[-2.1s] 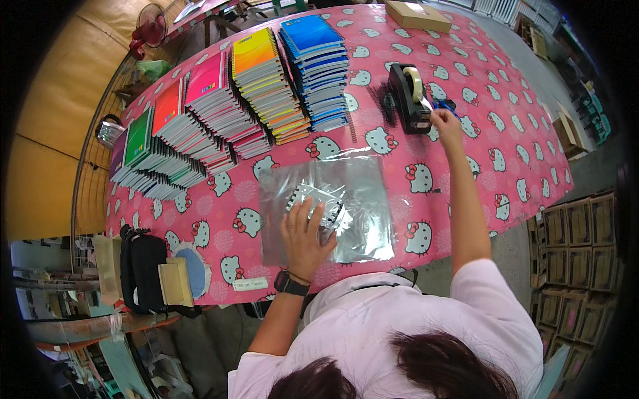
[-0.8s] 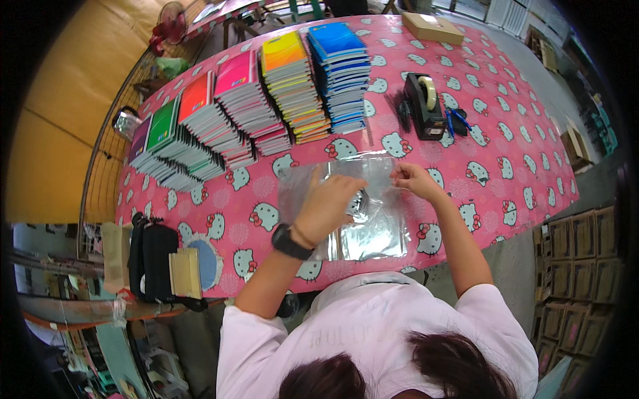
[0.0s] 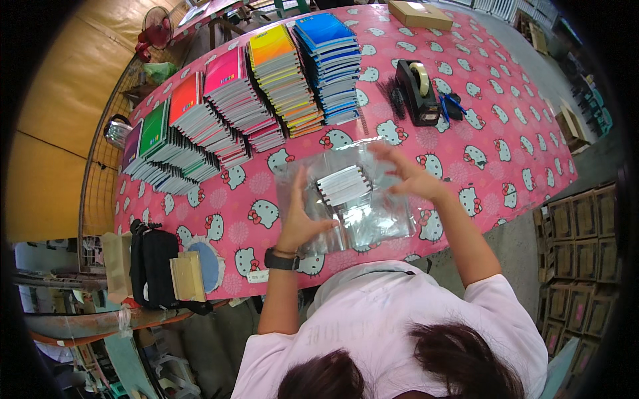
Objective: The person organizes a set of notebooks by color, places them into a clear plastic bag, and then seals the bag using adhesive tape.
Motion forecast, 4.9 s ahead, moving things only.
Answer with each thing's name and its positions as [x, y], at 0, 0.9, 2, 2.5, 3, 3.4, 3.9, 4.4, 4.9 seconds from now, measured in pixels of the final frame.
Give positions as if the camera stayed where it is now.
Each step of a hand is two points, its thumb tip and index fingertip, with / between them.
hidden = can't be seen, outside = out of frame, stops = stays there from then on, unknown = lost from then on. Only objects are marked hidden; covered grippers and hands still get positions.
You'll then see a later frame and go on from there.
left hand: [339, 214]/[314, 172] [321, 164]/[319, 156] [328, 217]/[351, 188] [335, 218]/[351, 190] [328, 219]/[347, 189] [330, 224]/[347, 191] [336, 206]/[337, 178] [326, 182]/[320, 170] [339, 189]/[334, 168]
right hand: [382, 191]/[372, 149] [387, 132]/[387, 126] [374, 207]/[347, 184] [433, 96]/[435, 96] [431, 117]/[428, 123] [344, 174]/[355, 174] [371, 204]/[369, 190] [341, 172]/[341, 165] [358, 180]/[349, 166]

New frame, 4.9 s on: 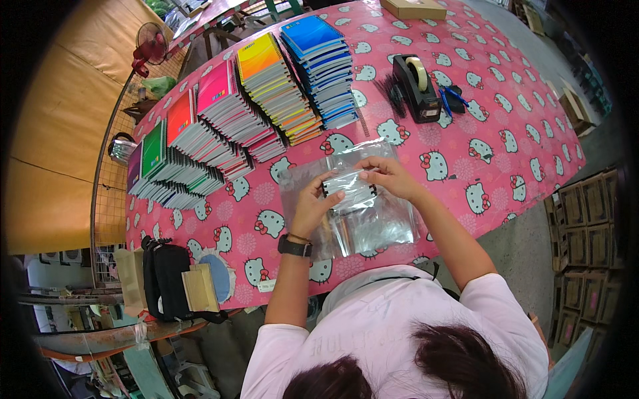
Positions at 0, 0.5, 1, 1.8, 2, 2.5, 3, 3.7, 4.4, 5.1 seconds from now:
plastic-wrapped bundle of notebooks: [348, 189] [350, 198] [347, 194] [349, 195] [346, 195] [346, 196] [349, 195] [348, 197] [429, 172] [461, 113]
left hand: [343, 195]/[337, 173] [347, 197]/[340, 176] [347, 197]/[343, 185] [371, 216]/[353, 189] [363, 221]/[347, 192] [363, 221]/[351, 193] [366, 221]/[358, 189] [368, 218]/[363, 177] [413, 160]/[386, 142] [363, 217]/[342, 198]
right hand: [361, 184]/[352, 170] [371, 223]/[352, 173] [355, 203]/[355, 186] [344, 176]/[346, 172] [392, 126]/[389, 118] [431, 105]/[433, 106] [346, 165]/[356, 167] [345, 174]/[358, 172] [412, 207]/[439, 161] [452, 129]/[472, 109]

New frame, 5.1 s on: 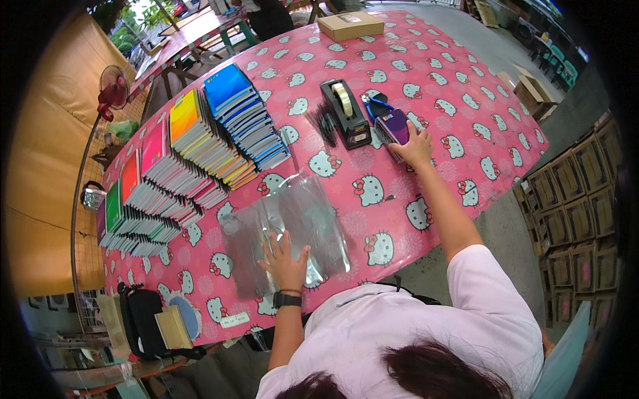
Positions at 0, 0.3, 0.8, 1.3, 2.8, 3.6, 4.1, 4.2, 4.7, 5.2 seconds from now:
plastic-wrapped bundle of notebooks: [393, 131] [398, 135] [411, 134] [301, 212] [461, 102] [423, 127] stops
purple spiral notebook: [102, 218] [102, 218] [102, 218] [102, 218] [102, 218] [102, 218] [103, 218] [103, 216] [106, 300] [222, 282]
left hand: [307, 249]/[285, 233] [297, 242]/[274, 230] [263, 254]/[245, 245] [220, 294]/[207, 286] [305, 240]/[300, 231] [219, 292]/[213, 286] [193, 328]/[187, 323] [191, 327]/[186, 323] [126, 315]/[106, 317] [222, 282]/[219, 278]
right hand: [390, 147]/[410, 122] [396, 150]/[416, 126] [410, 148]/[425, 121] [159, 221]/[154, 216] [464, 118]/[460, 100] [154, 215]/[153, 210] [113, 230]/[107, 221] [111, 228]/[107, 221] [107, 287]/[104, 286] [126, 211]/[124, 198]

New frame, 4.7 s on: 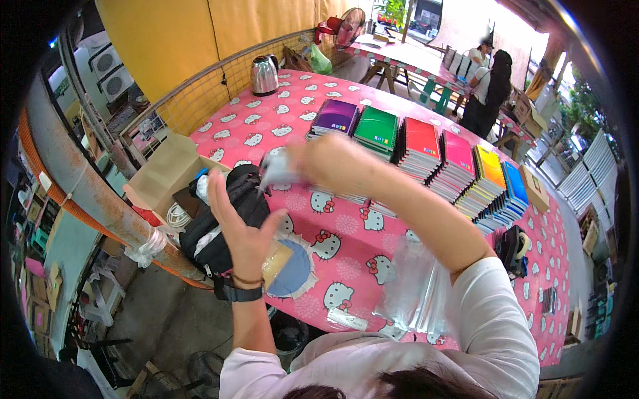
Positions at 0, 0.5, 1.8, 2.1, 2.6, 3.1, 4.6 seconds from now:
purple spiral notebook: [279, 170] [362, 278] [379, 282] [377, 286] [381, 288] hidden [378, 293]
green spiral notebook: [376, 127] [378, 123] [359, 273] [358, 276] [356, 249] [353, 249] hidden
red spiral notebook: [421, 138] [421, 138] [428, 138] [419, 169] [362, 275] [353, 280] [350, 299]
pink spiral notebook: [458, 151] [458, 151] [458, 151] [458, 151] [462, 153] [382, 268] hidden
yellow spiral notebook: [490, 167] [490, 167] [490, 167] [490, 167] [490, 167] [490, 167] [362, 269]
left hand: [285, 213]/[248, 180] [360, 277]/[356, 271] [359, 272]/[354, 268] [353, 268]/[347, 267] [356, 270]/[356, 265] [354, 263]/[357, 260] [353, 270]/[354, 264]
right hand: [308, 167]/[300, 159] [376, 141]/[381, 131] [425, 155]/[429, 142] [430, 180]/[427, 167] [445, 172]/[456, 153] [393, 278]/[401, 265] [430, 251]/[431, 239]

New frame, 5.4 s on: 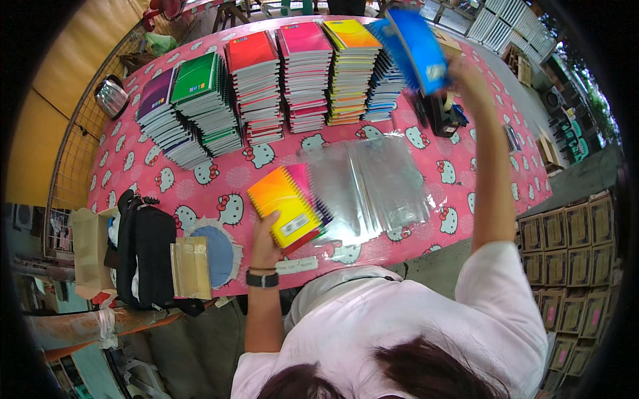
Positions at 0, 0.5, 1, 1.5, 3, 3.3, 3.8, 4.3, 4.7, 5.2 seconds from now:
pink spiral notebook: [301, 178] [407, 162] hidden hidden hidden hidden hidden hidden hidden hidden
yellow spiral notebook: [283, 206] [344, 186] hidden hidden hidden hidden hidden hidden hidden hidden
blue spiral notebook: [417, 50] [384, 186] [381, 202] [384, 207] [362, 182] stops
left hand: [279, 212]/[282, 202] [363, 195]/[356, 179] [376, 210]/[352, 176] [379, 218]/[362, 181] [357, 170]/[337, 182] [344, 166]/[331, 181] [349, 179]/[341, 176] [368, 170]/[328, 163] [369, 185]/[332, 164] [367, 189]/[334, 169]
right hand: [430, 74]/[425, 68] [388, 197]/[386, 175] [383, 210]/[382, 167] [387, 213]/[375, 181] [397, 166]/[398, 166] [394, 168]/[395, 161] [397, 181]/[403, 168] [399, 188]/[398, 184] [371, 223]/[366, 205] [351, 117]/[348, 108]

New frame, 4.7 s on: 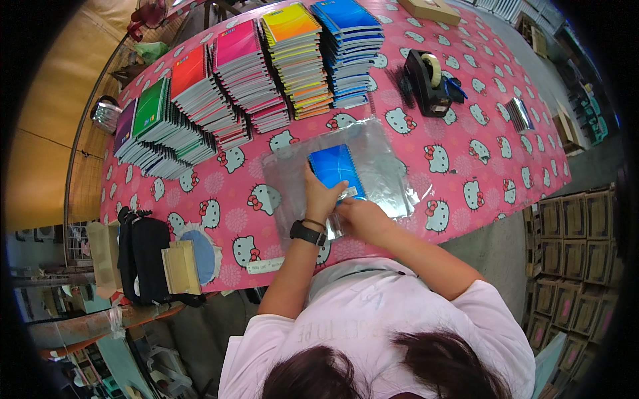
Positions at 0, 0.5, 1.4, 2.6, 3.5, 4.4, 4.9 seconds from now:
clear plastic wrapping sheet: [336, 181] [337, 183] [337, 183] [342, 184] [345, 183] [350, 178] [347, 177]
left hand: [345, 180]/[308, 159] [346, 184]/[313, 164] [319, 179]/[315, 168] [294, 182]/[280, 171] [339, 181]/[305, 154] [329, 199]/[328, 184] [335, 187]/[325, 160]
right hand: [342, 222]/[337, 204] [319, 110]/[318, 99] [350, 181]/[358, 165] [344, 185]/[348, 156] [337, 171]/[341, 173] [342, 173]/[343, 175] [364, 203]/[354, 158]

